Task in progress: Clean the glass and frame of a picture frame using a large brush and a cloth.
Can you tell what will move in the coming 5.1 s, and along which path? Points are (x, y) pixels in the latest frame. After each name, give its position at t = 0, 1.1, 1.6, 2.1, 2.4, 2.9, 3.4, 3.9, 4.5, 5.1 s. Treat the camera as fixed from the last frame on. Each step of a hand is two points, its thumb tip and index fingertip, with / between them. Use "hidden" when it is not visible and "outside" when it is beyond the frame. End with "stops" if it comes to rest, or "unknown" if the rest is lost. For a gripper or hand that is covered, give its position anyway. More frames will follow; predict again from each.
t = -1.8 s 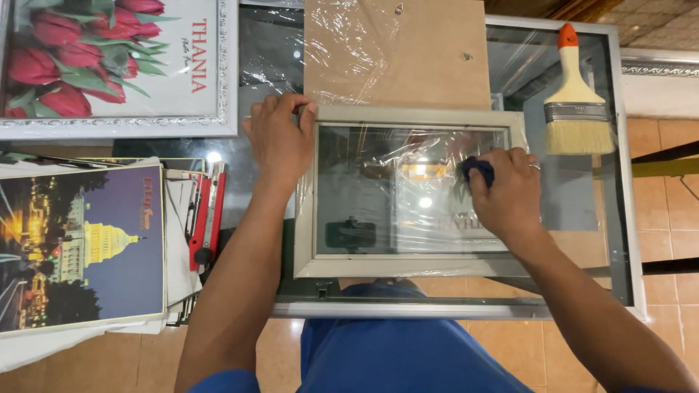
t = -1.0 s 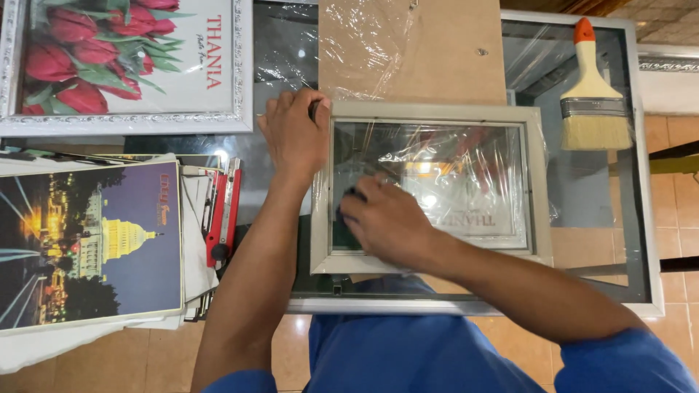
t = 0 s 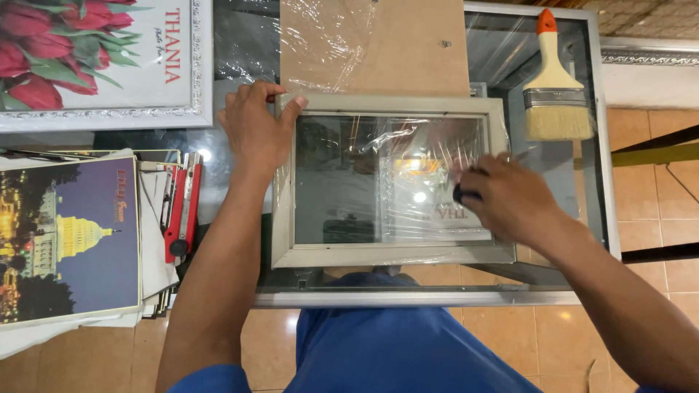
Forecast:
dark navy cloth: (466, 191) (469, 159) (324, 146) (412, 130) (315, 121) (415, 124) (411, 127) (332, 126) (386, 217) (310, 173)
left hand: (301, 100)/(284, 95) (302, 98)/(283, 92) (304, 100)/(284, 94) (304, 99)/(284, 92) (304, 98)/(287, 93) (300, 97)/(282, 93) (300, 96)/(284, 92) (289, 90)/(287, 94) stops
right hand: (469, 199)/(464, 185) (459, 166)/(479, 149) (325, 159)/(321, 150) (412, 139)/(422, 127) (313, 137)/(316, 125) (414, 128)/(426, 118) (411, 124)/(418, 117) (331, 141)/(331, 129) (391, 233)/(381, 229) (312, 186)/(305, 175)

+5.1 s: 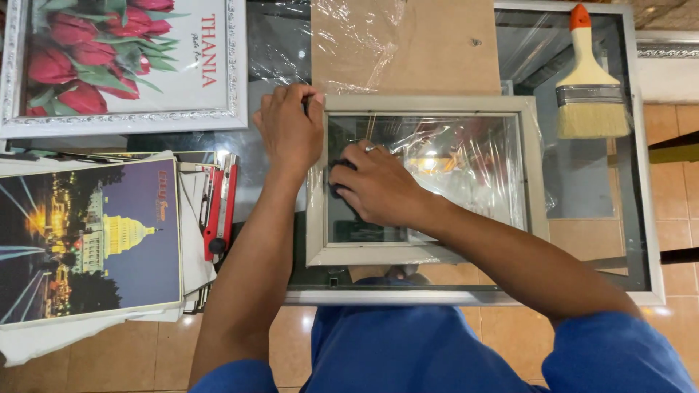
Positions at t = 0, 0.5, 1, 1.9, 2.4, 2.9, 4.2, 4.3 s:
dark navy cloth: (340, 177) (488, 140) (381, 122) (337, 132) (487, 189) (368, 124) (406, 183) (382, 190)
right hand: (342, 190)/(336, 179) (480, 143)/(488, 134) (375, 137)/(380, 131) (333, 155)/(334, 148) (470, 202)/(471, 189) (358, 141)/(365, 134) (406, 202)/(405, 174) (381, 215)/(376, 192)

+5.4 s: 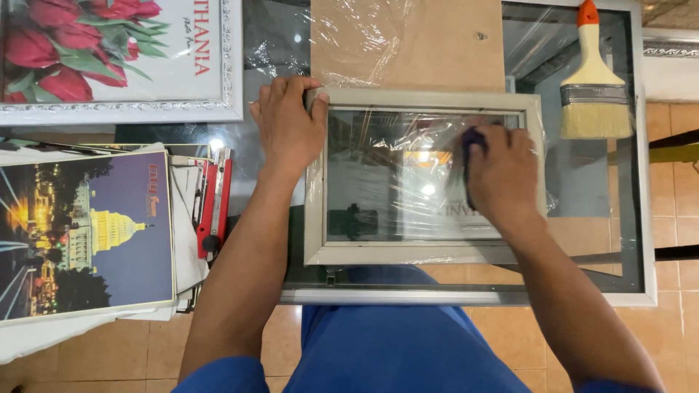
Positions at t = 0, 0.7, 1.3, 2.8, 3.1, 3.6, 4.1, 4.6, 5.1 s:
dark navy cloth: (473, 146) (337, 151) (431, 151) (409, 186) (352, 147) (346, 154) (462, 181) (474, 168) (376, 161)
left hand: (324, 97)/(317, 90) (314, 95)/(321, 88) (431, 171)/(418, 143) (412, 163)/(408, 139) (351, 119)/(350, 108) (346, 131)/(333, 116) (473, 135)/(470, 132) (484, 127)/(469, 122) (376, 123)/(362, 122)
right hand: (465, 150)/(473, 131) (336, 175)/(335, 162) (420, 160)/(449, 128) (423, 166)/(431, 152) (474, 142)/(484, 121) (536, 139)/(546, 125) (543, 136)/(540, 113) (534, 137)/(544, 114) (539, 136)/(546, 114)

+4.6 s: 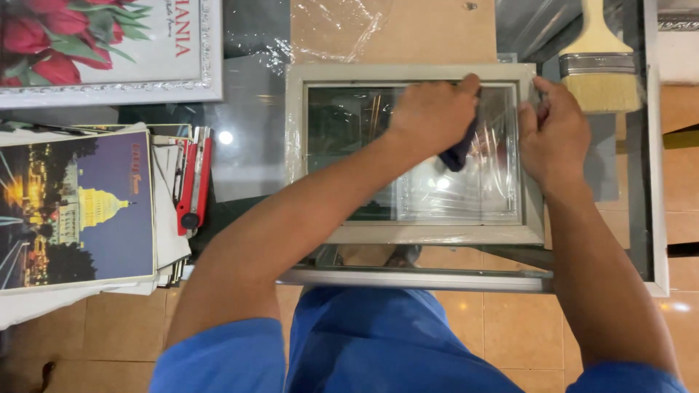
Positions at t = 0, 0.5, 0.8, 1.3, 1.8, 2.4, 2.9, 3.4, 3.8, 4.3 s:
dark navy cloth: (459, 145) (350, 138) (453, 148) (484, 153) (349, 151) (506, 174) (339, 169) (468, 182) (498, 178) (337, 197)
left hand: (467, 100)/(453, 95) (349, 98)/(334, 96) (460, 101)/(447, 94) (481, 109)/(475, 105) (349, 116)/(334, 114) (509, 126)/(504, 126) (336, 135)/(321, 133) (470, 142)/(464, 135) (496, 142)/(485, 137) (340, 169)/(322, 167)
right hand: (528, 110)/(538, 84) (533, 109)/(540, 83) (539, 111)/(539, 85) (528, 109)/(529, 87) (546, 114)/(540, 89) (539, 115)/(529, 90) (539, 114)/(537, 90) (541, 112)/(537, 89) (544, 113)/(528, 86) (520, 114)/(522, 91)

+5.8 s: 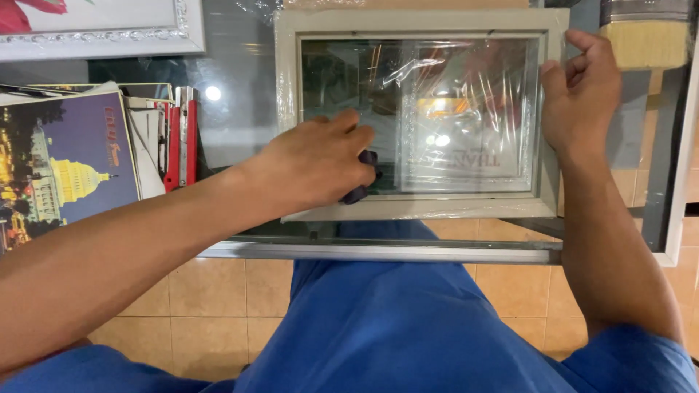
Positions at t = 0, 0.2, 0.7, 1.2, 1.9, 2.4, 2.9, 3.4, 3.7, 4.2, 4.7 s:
dark navy cloth: (363, 177) (407, 180) (541, 174) (337, 140) (511, 121) (356, 110) (495, 111) (385, 97) (488, 104) (559, 71) (562, 62)
left hand: (347, 175)/(354, 177) (392, 177)/(401, 176) (519, 182)/(516, 183) (308, 139)/(339, 141) (496, 121)/(506, 115) (337, 96)/(332, 69) (483, 80)/(486, 59) (372, 81)/(364, 62) (480, 75)/(481, 60) (545, 77)/(541, 28) (285, 7)/outside
right hand: (552, 66)/(570, 36) (548, 72)/(570, 35) (542, 86)/(560, 50) (547, 83)/(563, 51) (543, 73)/(560, 55) (553, 68)/(567, 51) (545, 73)/(560, 54) (543, 73)/(561, 51) (563, 65)/(562, 51) (592, 60)/(616, 14) (562, 71)/(604, 35)

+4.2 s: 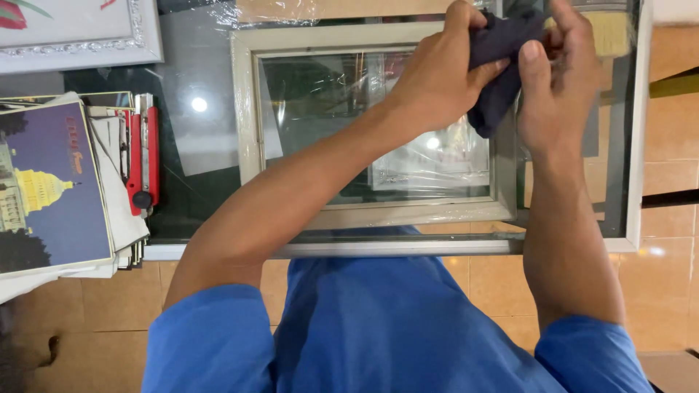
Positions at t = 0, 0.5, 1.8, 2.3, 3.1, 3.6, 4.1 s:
dark navy cloth: (501, 63) (501, 54) (422, 121) (411, 139) (260, 82) (448, 131) (263, 109)
left hand: (492, 69)/(481, 24) (244, 16)/(232, 7) (244, 25)/(240, 24) stops
right hand: (527, 51)/(545, 7) (502, 63)/(534, 26) (426, 154)/(427, 131) (395, 158)/(416, 117) (274, 99)/(257, 77) (438, 149)/(456, 107) (265, 123)/(270, 97)

